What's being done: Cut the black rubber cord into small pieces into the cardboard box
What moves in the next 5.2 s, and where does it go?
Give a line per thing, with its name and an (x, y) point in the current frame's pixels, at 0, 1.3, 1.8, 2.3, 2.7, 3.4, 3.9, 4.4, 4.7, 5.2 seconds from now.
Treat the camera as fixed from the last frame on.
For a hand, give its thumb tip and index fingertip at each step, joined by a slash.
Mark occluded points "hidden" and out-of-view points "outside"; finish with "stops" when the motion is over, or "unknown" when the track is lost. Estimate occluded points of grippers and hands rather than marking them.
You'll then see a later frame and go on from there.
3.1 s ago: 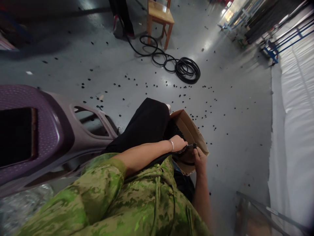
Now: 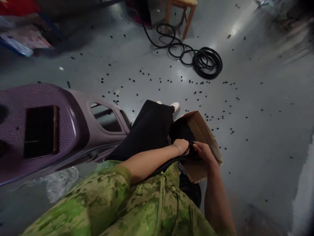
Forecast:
black-handled scissors: (188, 150) (189, 148) (192, 142) (196, 141) (197, 143) (195, 145) (196, 146) (197, 147) (198, 149) (196, 142)
black rubber cord: (193, 144) (191, 143) (193, 147) (194, 152) (195, 154) (198, 156) (197, 157) (198, 157) (196, 158) (198, 161)
left hand: (188, 150)/(185, 149) (186, 150)/(184, 147) (191, 147)/(187, 143) (198, 143)/(196, 141) (202, 147)/(200, 142) (202, 149)/(200, 150) (203, 153)/(201, 150) (206, 156)/(203, 151) (204, 158)/(202, 152) (196, 146)/(195, 141)
right hand: (194, 145)/(194, 149) (190, 144)/(190, 145) (194, 147)/(190, 149) (188, 151)/(188, 148) (190, 152)/(190, 148) (192, 155)/(191, 152) (192, 154)/(195, 147) (193, 153)/(197, 146) (191, 152)/(191, 148) (193, 154)/(192, 156)

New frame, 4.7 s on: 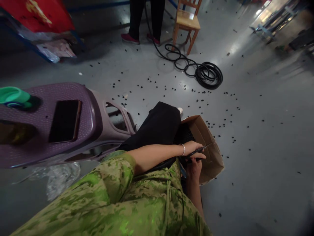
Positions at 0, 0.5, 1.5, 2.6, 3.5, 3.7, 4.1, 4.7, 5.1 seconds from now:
black-handled scissors: (200, 149) (198, 143) (199, 144) (202, 144) (203, 153) (203, 153) (203, 154) (200, 154) (199, 154)
black rubber cord: (198, 159) (200, 161) (202, 160) (211, 154) (212, 151) (211, 151) (210, 152) (208, 152) (206, 152)
left hand: (206, 158)/(203, 153) (198, 147)/(197, 143) (198, 151)/(201, 145) (205, 150)/(204, 145) (203, 161)/(204, 152) (204, 161)/(204, 153) (204, 161)/(202, 154) (200, 157)/(198, 154) (198, 158)/(197, 156)
right hand: (193, 154)/(193, 150) (195, 154)/(194, 156) (196, 152)/(195, 155) (211, 156)/(208, 151) (213, 153)/(208, 157) (212, 154)/(208, 159) (210, 154)/(208, 153) (207, 154)/(205, 155) (206, 155)/(203, 155)

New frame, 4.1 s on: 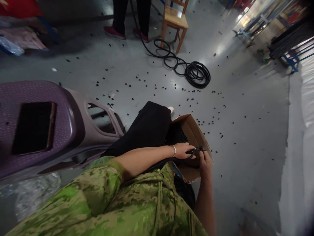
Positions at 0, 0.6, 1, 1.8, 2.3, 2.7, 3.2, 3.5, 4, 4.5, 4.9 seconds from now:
black rubber cord: (201, 149) (198, 149) (197, 150) (197, 149) (196, 149) (197, 150) (196, 149) (196, 149) (196, 149) stops
left hand: (195, 158)/(193, 152) (191, 155)/(189, 152) (190, 156)/(188, 154) (189, 158)/(189, 153) (189, 158)/(188, 153) (189, 158)/(188, 153) (189, 158)/(188, 153) (189, 158)/(188, 153) (189, 153)/(186, 151) (188, 154)/(183, 152) (187, 153)/(183, 152)
right hand: (201, 151)/(198, 150) (198, 151)/(196, 152) (197, 152)/(195, 153) (197, 151)/(195, 152) (196, 151)/(195, 154) (197, 151)/(195, 154) (196, 151)/(195, 154) (196, 151)/(194, 154) (195, 151)/(194, 155) (195, 150)/(192, 150) (194, 149)/(191, 152)

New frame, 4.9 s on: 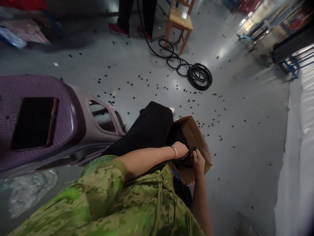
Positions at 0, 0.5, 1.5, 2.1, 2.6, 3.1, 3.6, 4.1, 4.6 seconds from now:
right hand: (194, 151)/(191, 154) (191, 151)/(190, 156) (199, 151)/(197, 144) (199, 150)/(196, 146) (194, 152)/(193, 146) (191, 153)/(191, 155) (191, 152)/(192, 156) (192, 149)/(191, 145) (194, 149)/(193, 146)

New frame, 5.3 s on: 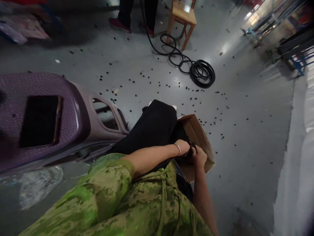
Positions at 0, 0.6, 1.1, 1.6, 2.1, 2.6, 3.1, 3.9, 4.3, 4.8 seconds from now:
black-handled scissors: (189, 150) (192, 149) (191, 150) (190, 151) (190, 150) (188, 151) (188, 152) (192, 151) (193, 149) (193, 144)
black rubber cord: (194, 147) (198, 146) (196, 146) (195, 146) (194, 146) (192, 147) (191, 148) (199, 147) (206, 151) (205, 150)
left hand: (186, 154)/(185, 150) (191, 151)/(188, 147) (191, 151)/(188, 148) (189, 152)/(186, 150) (186, 155)/(185, 152) (186, 155)/(184, 151) (184, 156)/(184, 152) (189, 155)/(189, 148) (192, 152)/(189, 148) (192, 147)/(190, 143)
right hand: (194, 147)/(194, 145) (200, 146)/(195, 149) (197, 147)/(195, 148) (195, 148)/(195, 146) (195, 149)/(196, 148) (192, 148)/(193, 147) (190, 149)/(191, 149) (200, 148)/(197, 150) (200, 150)/(200, 149) (199, 147)/(201, 149)

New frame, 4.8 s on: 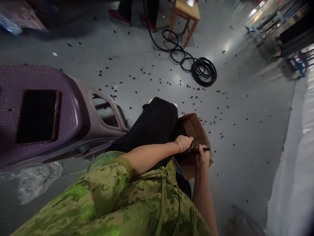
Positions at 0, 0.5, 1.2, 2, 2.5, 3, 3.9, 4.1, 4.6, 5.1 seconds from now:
black-handled scissors: (193, 143) (193, 144) (192, 142) (194, 149) (193, 151) (193, 150) (193, 151) (193, 151) (193, 150) (190, 149)
black rubber cord: (205, 149) (191, 151) (192, 151) (204, 151) (202, 150) (199, 150) (199, 150) (198, 150) (198, 149) (195, 147)
left hand: (193, 146)/(190, 142) (195, 147)/(190, 144) (193, 145)/(192, 143) (193, 152)/(192, 148) (193, 155)/(193, 152) (192, 153)/(191, 151) (191, 154)/(191, 151) (191, 155)/(192, 152) (191, 152)/(188, 150) (187, 154)/(185, 150)
right hand: (199, 146)/(201, 148) (188, 147)/(188, 147) (188, 149)/(188, 147) (204, 154)/(202, 152) (201, 152)/(199, 154) (198, 153)/(197, 151) (198, 153)/(196, 156) (198, 153)/(196, 152) (198, 152)/(196, 149) (195, 150)/(193, 148)

